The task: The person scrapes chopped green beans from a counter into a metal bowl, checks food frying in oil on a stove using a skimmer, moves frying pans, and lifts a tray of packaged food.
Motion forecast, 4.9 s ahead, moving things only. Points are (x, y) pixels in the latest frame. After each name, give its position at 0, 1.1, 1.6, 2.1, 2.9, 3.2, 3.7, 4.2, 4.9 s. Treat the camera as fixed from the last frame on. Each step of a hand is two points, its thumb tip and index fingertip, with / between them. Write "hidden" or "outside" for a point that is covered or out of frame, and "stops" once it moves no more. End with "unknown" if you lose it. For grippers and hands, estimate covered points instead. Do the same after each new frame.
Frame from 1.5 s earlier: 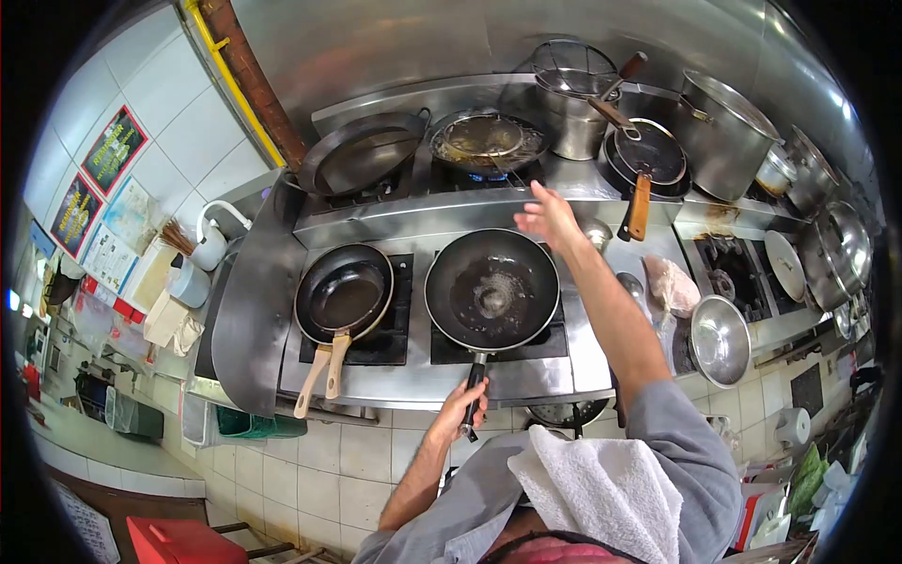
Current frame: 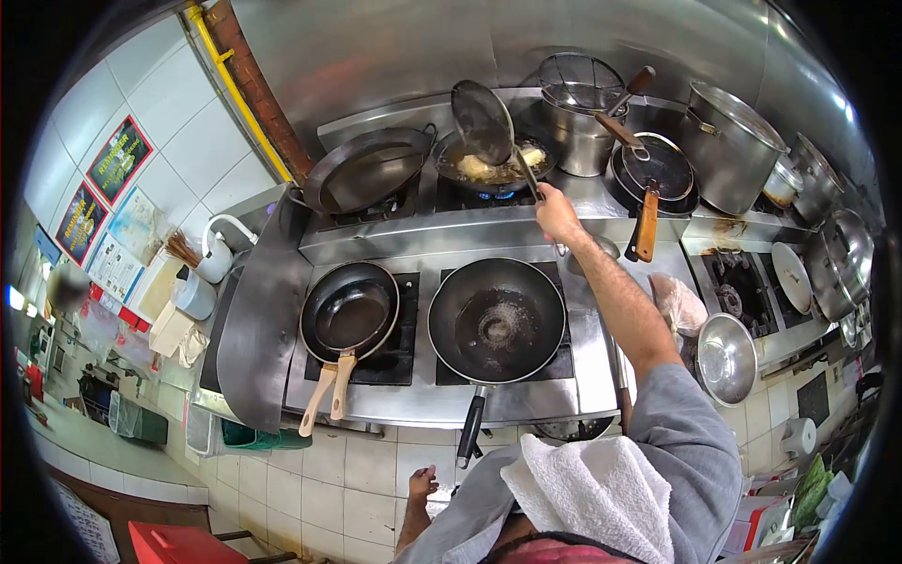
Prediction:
wire mesh skimmer: (483, 123) (478, 137) (504, 129) (507, 110) (504, 111) (504, 136) (499, 138) (507, 150) (505, 154)
left hand: (433, 466)/(432, 469) (440, 474)/(440, 478) (439, 480)/(437, 483) (440, 477)/(438, 479) (442, 483)/(441, 487) (443, 481)/(442, 484) (448, 481)/(446, 484) (451, 480)/(449, 483) (460, 476)/(458, 479)
right hand: (539, 208)/(535, 198) (530, 208)/(523, 195) (576, 212)/(572, 192) (569, 197)/(564, 175) (606, 183)/(599, 159) (610, 197)/(599, 177) (569, 189)/(563, 185) (570, 187)/(572, 166) (648, 322)/(657, 297)

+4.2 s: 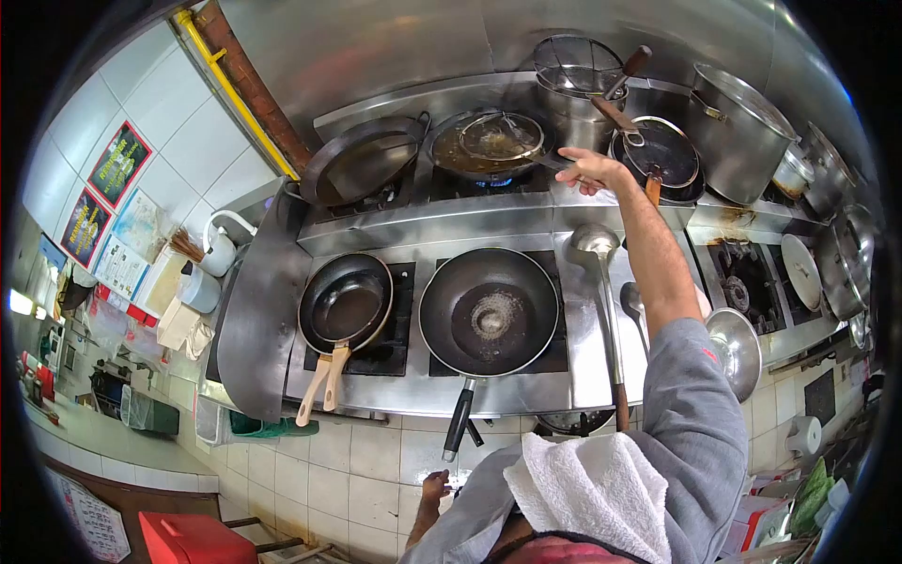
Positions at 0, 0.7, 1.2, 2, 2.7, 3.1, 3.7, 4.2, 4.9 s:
metal tray of bagged food: hidden (711, 472) (711, 472) (711, 472) (713, 476) (703, 473) (694, 473) (693, 477) (682, 509)
left hand: (447, 470)/(446, 473) (456, 466)/(454, 469) (499, 450)/(495, 449) (669, 470)/(663, 466) (726, 433)/(727, 422) (717, 430)/(722, 417) (707, 432)/(710, 425) (705, 434)/(710, 431) (689, 465)/(693, 465)
right hand: (560, 175)/(565, 152) (638, 320)/(648, 294) (702, 483)/(713, 471) outside outside stops

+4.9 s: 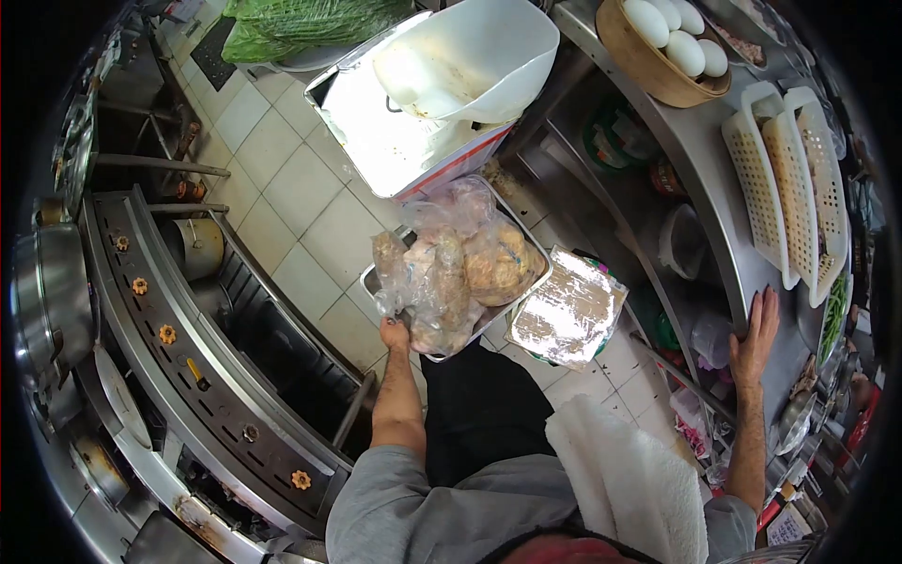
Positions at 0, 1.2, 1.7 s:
metal tray of bagged food: (455, 268) (485, 251) (485, 251)
left hand: (398, 321)/(395, 317) (343, 320)/(339, 307) (336, 337)/(328, 326)
right hand: (745, 336)/(761, 291) (731, 340)/(768, 298) (729, 312)/(764, 292)

